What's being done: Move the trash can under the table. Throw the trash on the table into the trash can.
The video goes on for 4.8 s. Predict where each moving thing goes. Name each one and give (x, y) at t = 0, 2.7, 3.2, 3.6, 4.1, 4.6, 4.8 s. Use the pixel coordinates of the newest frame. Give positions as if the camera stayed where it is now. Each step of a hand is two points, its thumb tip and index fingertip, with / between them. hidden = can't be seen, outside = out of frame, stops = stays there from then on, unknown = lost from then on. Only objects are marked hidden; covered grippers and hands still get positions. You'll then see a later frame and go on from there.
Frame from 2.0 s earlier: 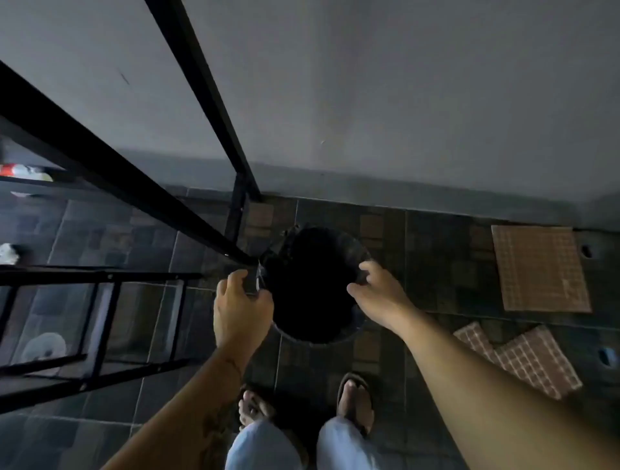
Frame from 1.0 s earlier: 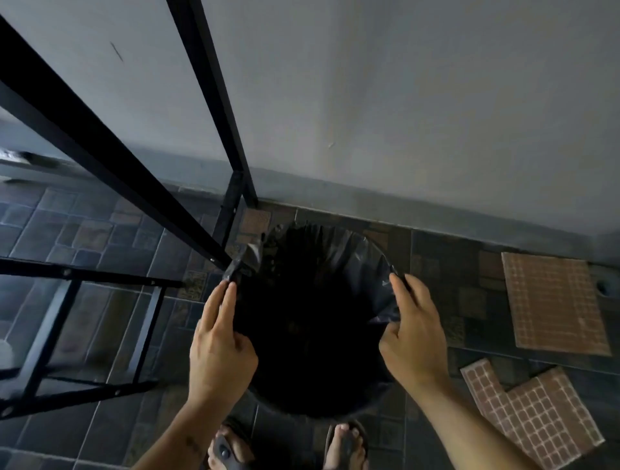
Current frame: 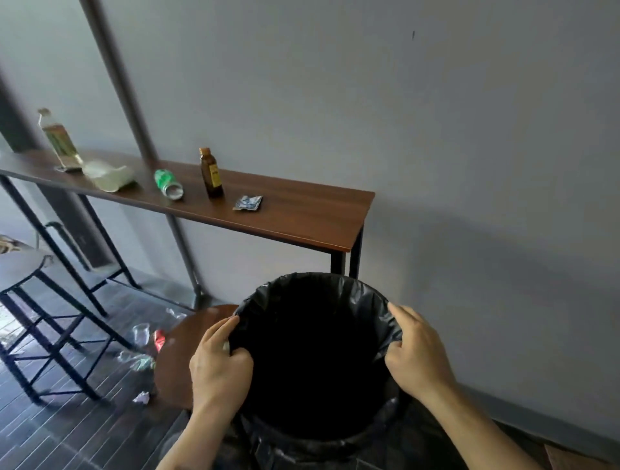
trash can with black liner: (318, 366) (124, 260) (121, 259) (112, 254) (97, 258) stops
small silver blister pack: (248, 204) (247, 199) (168, 226) (118, 282) (98, 286) (101, 286) hidden
green Sprite can: (169, 184) (169, 184) (169, 184) (169, 184) (165, 182) (103, 250) (92, 286)
left hand: (237, 352)/(239, 315) (76, 259)/(89, 233) (70, 258)/(89, 233) (63, 261)/(79, 234) (50, 268)/(62, 241) (49, 271)/(60, 245) (53, 267)/(65, 243)
right hand: (401, 341)/(390, 298) (237, 204)/(246, 199) (166, 227)/(161, 223) (141, 213)/(139, 196) (166, 192)/(165, 175) (106, 262)/(103, 239) (108, 271)/(108, 247)

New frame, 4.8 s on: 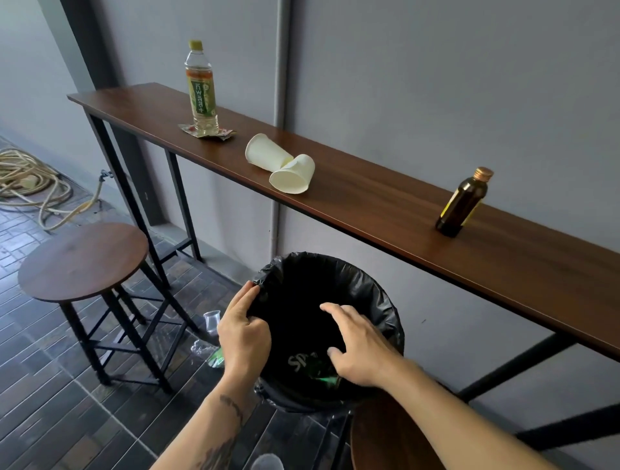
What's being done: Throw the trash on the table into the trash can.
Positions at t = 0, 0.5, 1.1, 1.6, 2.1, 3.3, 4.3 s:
trash can with black liner: (325, 331) (340, 329) (351, 321) (304, 316) (211, 284) (214, 260) (218, 257)
green Sprite can: (313, 368) (343, 366) (351, 360) (303, 356) hidden (216, 289) (214, 282)
small brown glass bottle: (463, 203) (463, 203) (463, 200) (291, 296) (196, 320) (189, 296) (197, 295)
white paper cup: (267, 153) (267, 153) (267, 153) (267, 153) (267, 153) (266, 153) (201, 247)
white paper cup: (293, 174) (293, 174) (293, 174) (293, 174) (293, 174) (299, 185) (246, 287)
left hand: (254, 327)/(261, 283) (265, 330)/(270, 279) (273, 326)/(273, 274) (220, 326)/(222, 272) (125, 277)/(141, 235) (134, 269)/(137, 229) (139, 268)/(138, 227)
right hand: (330, 345)/(321, 301) (436, 255)/(455, 217) (450, 209)/(469, 201) (296, 321)/(289, 298) (196, 322)/(208, 311) (265, 163)/(286, 153) (205, 261)/(214, 241)

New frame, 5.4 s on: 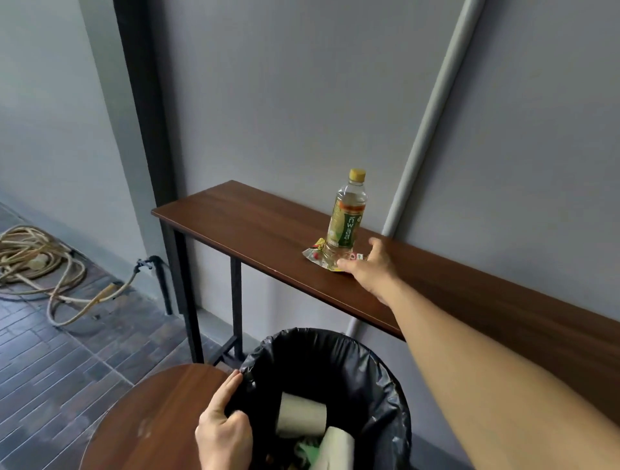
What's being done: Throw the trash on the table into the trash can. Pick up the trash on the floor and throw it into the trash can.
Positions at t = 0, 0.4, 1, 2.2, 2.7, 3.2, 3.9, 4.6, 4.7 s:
trash can with black liner: (325, 407) (319, 397) (317, 399) outside outside outside outside outside outside
green Sprite can: (308, 452) (291, 416) (293, 413) hidden hidden hidden hidden hidden hidden
small brown glass bottle: outside (275, 431) (275, 427) hidden hidden hidden hidden hidden hidden
white paper cup: (301, 416) (291, 388) (293, 385) outside outside outside outside outside outside
white paper cup: (334, 452) (314, 437) (316, 435) outside outside outside outside outside outside
tea bottle with yellow cap: (345, 219) (345, 216) (352, 230) outside outside outside outside outside outside
left hand: (236, 418)/(245, 370) (231, 387)/(243, 344) (235, 386)/(247, 341) outside outside outside outside outside outside
right hand: (335, 260)/(369, 241) (323, 245)/(334, 236) (326, 264)/(331, 259) outside outside outside outside outside outside

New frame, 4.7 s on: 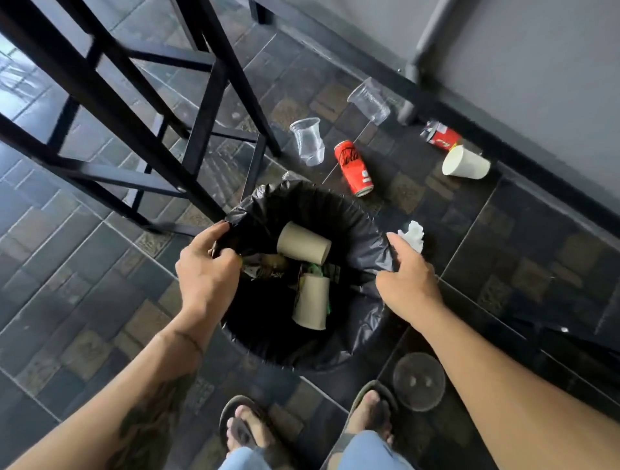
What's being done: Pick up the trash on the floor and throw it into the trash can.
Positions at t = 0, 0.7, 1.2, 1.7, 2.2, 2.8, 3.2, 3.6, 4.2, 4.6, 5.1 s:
trash can with black liner: (306, 274) (220, 341) (258, 305) (250, 293) stops
white paper cup: (303, 243) (238, 294) (258, 272) (261, 266) (261, 266) (261, 266) (261, 266) (261, 266) (261, 266) (261, 266) hidden
white paper cup: (311, 301) (249, 357) (273, 328) (274, 319) stops
tea bottle with yellow cap: (262, 266) (185, 329) (219, 298) (213, 296) (207, 293) stops
crumpled pale purple paper: hidden (335, 277) (335, 277) (335, 277) (335, 277) (335, 273) (350, 217) (327, 202) (335, 195) (327, 158) (246, 281)
crumpled white tissue: (413, 235) (413, 235) (413, 235) (413, 235) (413, 235) (406, 234) (379, 181) (359, 169) (393, 166) (401, 131) (293, 218)
clear bottle with green label: (318, 199) (318, 199) (318, 199) (318, 199) (318, 199) (318, 199) (318, 199) (309, 195) (322, 183) (321, 144) (249, 258)
red Coca-Cola can: (354, 169) (354, 169) (354, 169) (354, 169) (354, 169) (354, 169) (354, 169) (350, 167) (375, 157) (374, 115) (260, 219)
left hand: (226, 260)/(231, 222) (146, 335)/(141, 289) (176, 303)/(182, 260) (227, 291)/(242, 257) (409, 270)/(412, 246) (357, 298)/(352, 274) (356, 225)/(343, 218) (346, 208)/(341, 201) (355, 205)/(346, 192) (360, 177)/(345, 152) (292, 309)/(273, 270)
right hand: (386, 279)/(387, 235) (316, 337)/(315, 285) (341, 296)/(341, 252) (393, 308)/(398, 260) (438, 262)/(436, 229) (405, 250)/(397, 233) (380, 176)/(374, 167) (352, 193)/(346, 174) (384, 184)/(376, 160) (384, 151)/(376, 116) (294, 250)/(267, 220)

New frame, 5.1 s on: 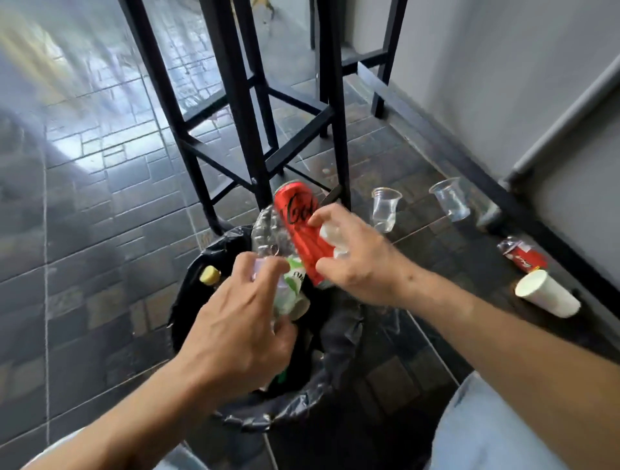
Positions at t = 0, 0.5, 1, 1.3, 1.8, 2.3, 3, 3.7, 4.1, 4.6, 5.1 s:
crumpled white tissue: (334, 239) (315, 299) (325, 325) (325, 325) (325, 325) (325, 325) (325, 325) (325, 325) (325, 325) hidden hidden
clear bottle with green label: (278, 260) (273, 313) (271, 323) stops
red Coca-Cola can: (304, 229) (306, 311) hidden hidden hidden hidden (318, 281) stops
clear plastic cup: (386, 209) (386, 209) (386, 209) (386, 209) (387, 213) (373, 219) (375, 200) (248, 317) (243, 312) stops
white paper cup: (547, 294) (547, 294) (547, 294) (547, 294) (535, 289) (467, 296) (424, 230) (297, 310) stops
left hand: (293, 319)/(293, 272) (289, 343)/(278, 291) (339, 269)/(349, 256) (422, 230)/(427, 226) (389, 216)/(396, 192) (380, 221)/(383, 200) (376, 176)/(408, 159) (268, 276)/(274, 274) (303, 224)/(315, 224) (452, 238)/(457, 242) (444, 249)/(447, 237)
right hand: (321, 263)/(310, 226) (308, 309)/(299, 269) (391, 265)/(380, 237) (511, 305)/(508, 276) (536, 313)/(529, 284) (465, 300)/(478, 290) (422, 233)/(433, 223) (298, 299)/(300, 261) (348, 267)/(345, 240) (460, 292)/(470, 267) (533, 332)/(548, 289)

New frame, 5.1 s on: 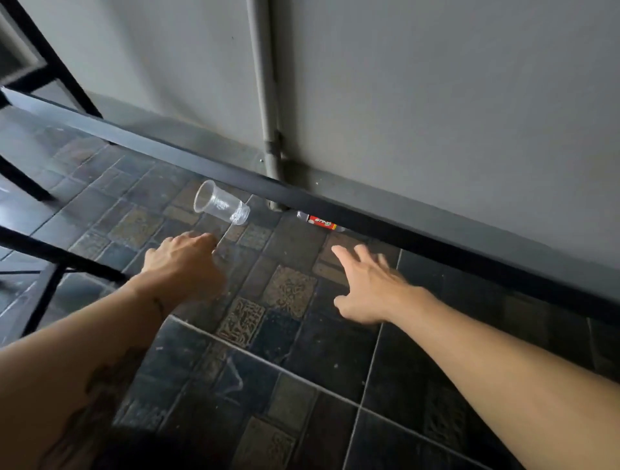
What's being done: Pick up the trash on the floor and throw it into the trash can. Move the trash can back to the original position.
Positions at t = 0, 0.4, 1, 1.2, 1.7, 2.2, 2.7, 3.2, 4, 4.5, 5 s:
clear plastic cup: (221, 203) (221, 203) (227, 202) (229, 202) (244, 269) outside hidden outside outside outside hidden
Sting bottle with red label: (324, 223) (317, 239) (306, 265) (303, 270) (318, 306) outside outside outside outside outside outside
left hand: (211, 270)/(217, 249) (212, 239)/(209, 216) (205, 212)/(211, 182) (210, 210)/(218, 190) (225, 268)/(240, 254) outside unknown
right hand: (342, 300)/(335, 244) (328, 263)/(322, 214) (318, 285)/(315, 244) (317, 294)/(312, 249) (321, 332)/(330, 291) outside outside outside outside outside/(39, 405) outside

